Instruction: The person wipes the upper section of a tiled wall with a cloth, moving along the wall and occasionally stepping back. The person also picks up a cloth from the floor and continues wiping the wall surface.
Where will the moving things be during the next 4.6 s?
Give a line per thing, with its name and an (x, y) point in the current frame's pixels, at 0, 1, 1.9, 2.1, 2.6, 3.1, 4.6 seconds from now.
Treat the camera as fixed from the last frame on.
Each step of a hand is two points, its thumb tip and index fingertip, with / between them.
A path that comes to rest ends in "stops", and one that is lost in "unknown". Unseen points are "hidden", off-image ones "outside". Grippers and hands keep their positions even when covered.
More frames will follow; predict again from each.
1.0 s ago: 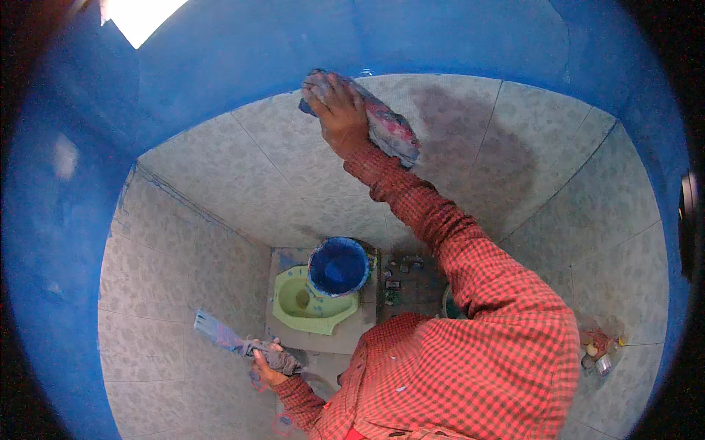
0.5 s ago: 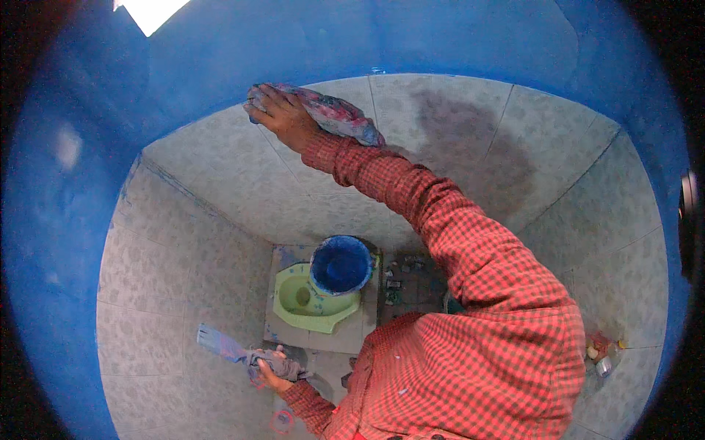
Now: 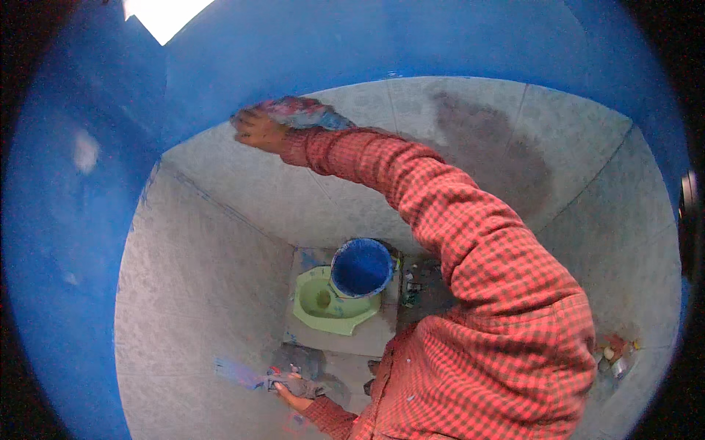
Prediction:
paint-stained multicolored cloth: (292, 112) (362, 121) (314, 160) (326, 159) (333, 149) (293, 108) (256, 140)
paintbrush with gray rag: (264, 381) (259, 377) (296, 418) (291, 415) (263, 401) (260, 400) (202, 335)
left hand: (270, 385)/(276, 375) (270, 384)/(271, 372) (309, 417)/(310, 410) (302, 415)/(303, 405) (275, 403)/(278, 395) (264, 403)/(272, 395) (209, 339)/(213, 328)
right hand: (249, 140)/(241, 136) (316, 142)/(291, 138) (252, 138)/(230, 142) (258, 132)/(235, 136) (271, 122)/(246, 124) (267, 127)/(244, 131) (234, 167)/(216, 165)

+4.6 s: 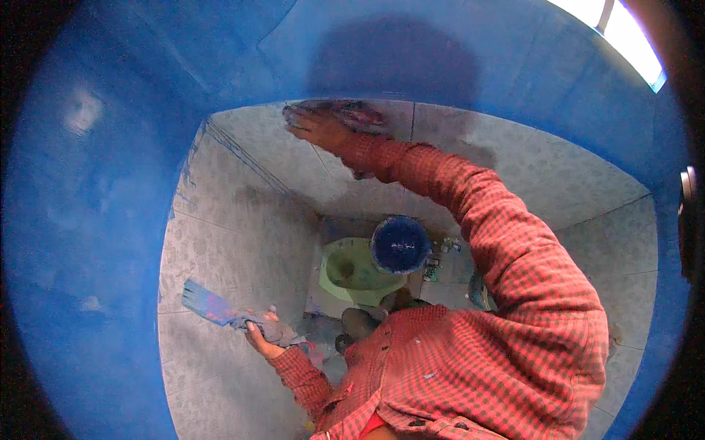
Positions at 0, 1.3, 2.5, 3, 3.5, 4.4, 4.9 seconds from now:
paint-stained multicolored cloth: (344, 117) (341, 121) (285, 116) (252, 163) (266, 167) (219, 151) (203, 216)
paintbrush with gray rag: (233, 318) (222, 305) (223, 305) (226, 312) (215, 310) (223, 310) (220, 313)
left hand: (247, 324)/(244, 310) (230, 310)/(233, 303) (229, 311)/(236, 306) (233, 318)/(233, 307) (223, 319)/(225, 311) stops
right hand: (308, 135)/(288, 126) (313, 132)/(287, 122) (251, 125)/(231, 118) (246, 140)/(250, 126) (263, 147)/(271, 144) (214, 153)/(218, 134) (195, 223)/(185, 202)

